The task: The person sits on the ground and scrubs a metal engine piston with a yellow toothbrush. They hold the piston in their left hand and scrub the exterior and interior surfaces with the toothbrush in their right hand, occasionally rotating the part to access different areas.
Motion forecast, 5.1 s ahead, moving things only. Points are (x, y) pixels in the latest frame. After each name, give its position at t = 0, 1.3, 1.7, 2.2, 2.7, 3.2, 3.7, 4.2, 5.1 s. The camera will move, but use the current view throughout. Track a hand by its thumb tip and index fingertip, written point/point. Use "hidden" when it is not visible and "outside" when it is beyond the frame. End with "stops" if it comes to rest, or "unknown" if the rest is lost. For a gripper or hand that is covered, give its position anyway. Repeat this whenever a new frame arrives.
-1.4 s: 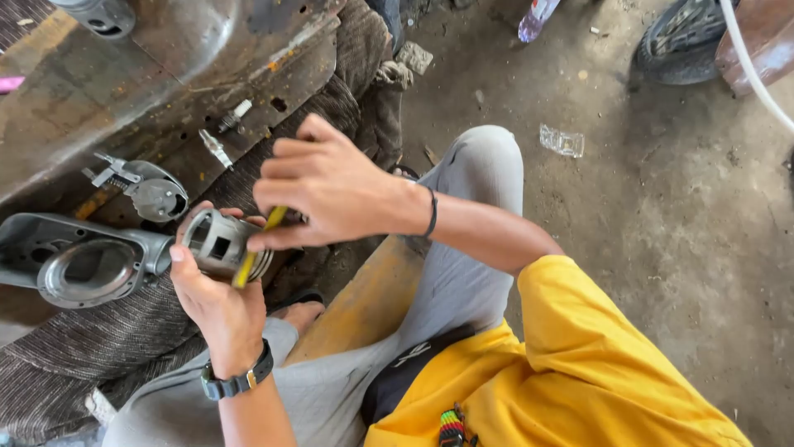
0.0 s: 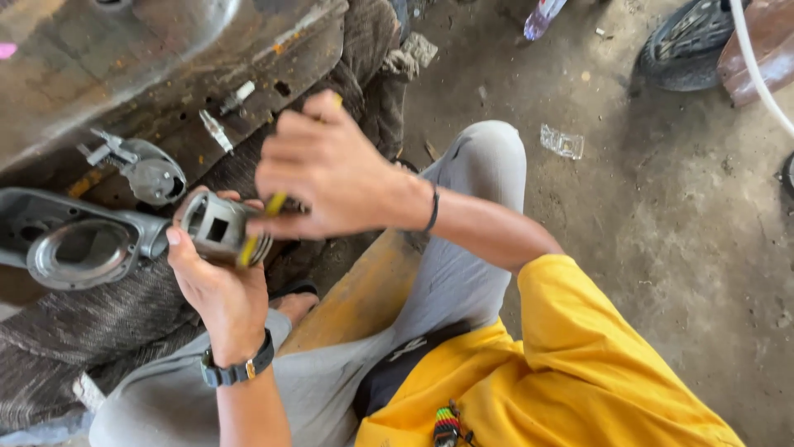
silver metal engine piston: (222, 230) (205, 233) (202, 231) (182, 237) (185, 239) (183, 238) (182, 241) (190, 248) (190, 242)
yellow toothbrush: (287, 184) (280, 163) (274, 185) (280, 214) (274, 220) (274, 219) (267, 216) stops
left hand: (169, 232)/(201, 191) (159, 233)/(180, 197) (163, 231)/(177, 200) (147, 246)/(146, 211) (154, 249)/(145, 217) (152, 249)/(147, 218) (151, 252)/(145, 217) (146, 254)/(152, 215) (147, 241)/(159, 208)
right hand: (242, 223)/(284, 195) (232, 199)/(261, 183) (232, 225)/(247, 210) (239, 229)/(235, 218) (237, 232)/(235, 226) (237, 234)/(239, 227) (232, 228)/(231, 222) (232, 233)/(238, 230) (231, 246)/(251, 244)

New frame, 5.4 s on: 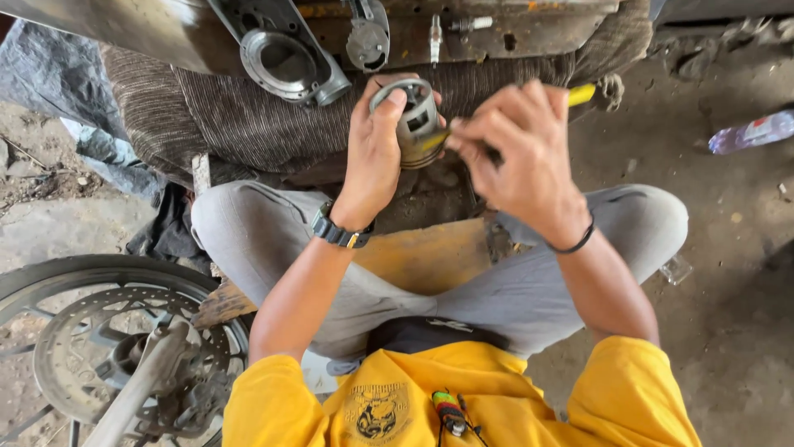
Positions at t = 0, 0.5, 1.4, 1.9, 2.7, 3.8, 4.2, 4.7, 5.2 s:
silver metal engine piston: (414, 123) (412, 121) (417, 122) (417, 122) (415, 116) (403, 116) (400, 115) (398, 113) (394, 111)
yellow toothbrush: (506, 119) (497, 117) (506, 113) (504, 117) (497, 113) (498, 87) (489, 87) (489, 92) (493, 85)
left hand: (398, 97)/(417, 85) (399, 97)/(413, 86) (403, 100)/(418, 86) (403, 101)/(418, 84) (401, 93)/(417, 83) (388, 91)/(403, 77) (379, 92)/(397, 80) (378, 90)/(394, 77) (369, 86)/(389, 75)
right hand: (448, 131)/(464, 140) (439, 135)/(455, 142) (438, 126)/(461, 140) (437, 129)/(455, 139) (431, 128)/(450, 137) (425, 127)/(460, 106) (408, 137)/(447, 111) (409, 132)/(449, 110) (408, 126)/(450, 102)

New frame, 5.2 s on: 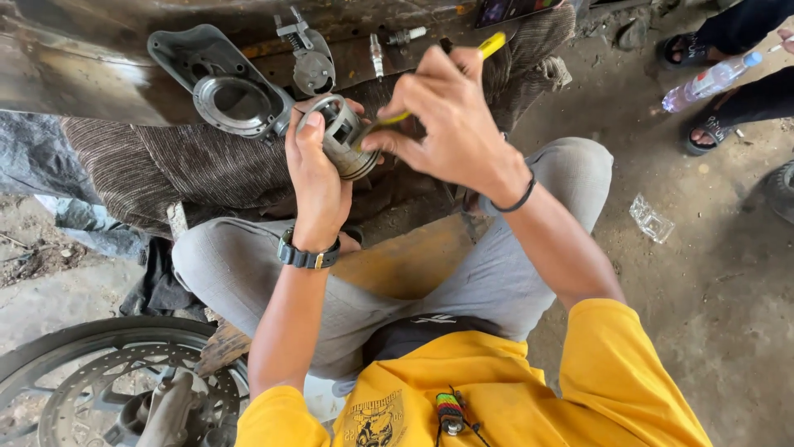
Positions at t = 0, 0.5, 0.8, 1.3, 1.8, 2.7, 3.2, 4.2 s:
silver metal engine piston: (342, 137) (339, 137) (341, 138) (340, 139) (336, 139) (306, 143) (309, 139) (325, 139)
yellow toothbrush: (428, 97) (416, 108) (417, 108) (418, 111) (407, 118) (381, 99) (381, 111) (460, 87)
left hand: (312, 117)/(330, 104) (312, 118)/(328, 103) (313, 121)/(329, 107) (316, 123)/(330, 108) (314, 123)/(327, 108) (283, 125)/(296, 110) (284, 124)/(296, 107) (300, 116)/(310, 99)
right hand: (356, 149)/(391, 120) (347, 157)/(382, 131) (350, 157)/(381, 131) (348, 160)/(383, 134) (345, 163)/(380, 141) (325, 148)/(360, 118) (322, 162)/(351, 133) (440, 65)/(457, 30)

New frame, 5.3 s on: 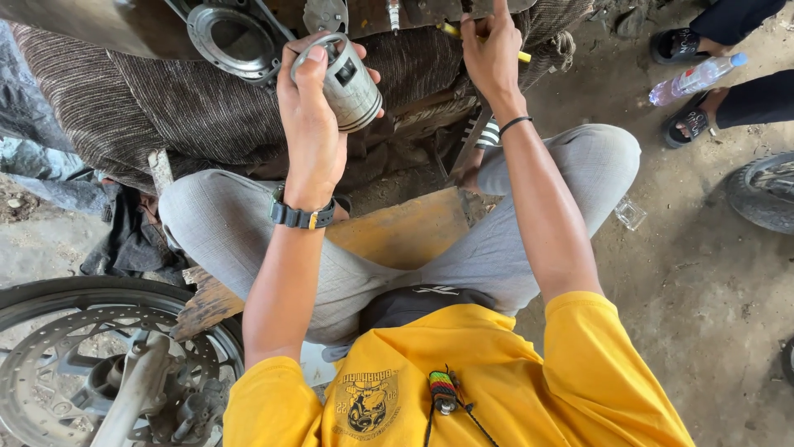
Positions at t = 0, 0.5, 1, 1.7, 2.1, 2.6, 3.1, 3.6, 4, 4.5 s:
yellow toothbrush: (485, 43) (491, 41) (500, 41) (519, 34) (533, 23) (537, 23) (529, 29) (512, 33) (525, 32) (540, 31)
left hand: (317, 55)/(328, 36) (318, 54)/(331, 36) (322, 53)/(333, 36) (319, 55)/(335, 38) (320, 53)/(334, 35) (317, 54)/(331, 34) (318, 54)/(334, 39) (320, 54)/(335, 40) (324, 56)/(339, 42) (331, 59)/(348, 48)
right hand: (468, 15)/outside (474, 14)/outside (486, 12)/outside (509, 9)/outside outside outside outside (499, 10)/(508, 9) outside/(544, 5) (539, 11)/outside

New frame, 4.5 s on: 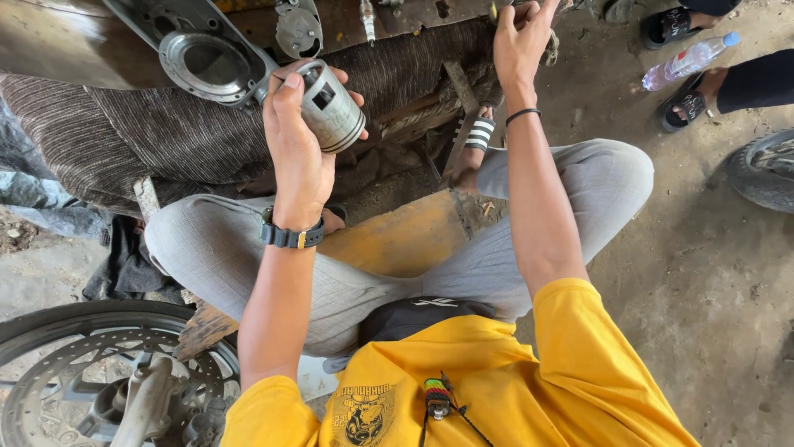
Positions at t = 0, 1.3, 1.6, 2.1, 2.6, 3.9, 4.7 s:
yellow toothbrush: (514, 29) (519, 26) (510, 33) (506, 35) (502, 36) (501, 37) (432, 51)
left hand: (293, 81)/(312, 68) (298, 79)/(315, 70) (297, 79)/(315, 70) (294, 81)/(313, 68) (292, 81)/(311, 69) (290, 81)/(309, 68) (277, 76)/(329, 70)
right hand: (511, 8)/outside outside/(526, 1) (509, 15)/(516, 12) (506, 16)/outside (503, 19)/outside (502, 20)/outside (401, 32)/(422, 51)

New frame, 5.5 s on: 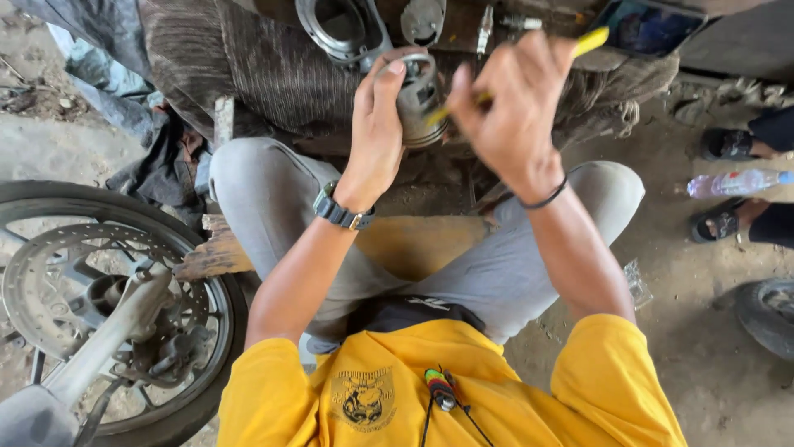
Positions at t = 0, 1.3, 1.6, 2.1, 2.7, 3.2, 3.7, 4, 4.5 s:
yellow toothbrush: (517, 77) (533, 87) (530, 90) (543, 79) (535, 84) (530, 87) (512, 94) (521, 91) (506, 99)
right hand: (465, 67)/(481, 93) (480, 75)/(498, 105) (472, 80)/(493, 114) (493, 62)/(508, 99) (484, 66)/(500, 104) (470, 76)/(494, 103) (435, 98)/(471, 110) (463, 78)/(484, 105) (444, 91)/(467, 113)

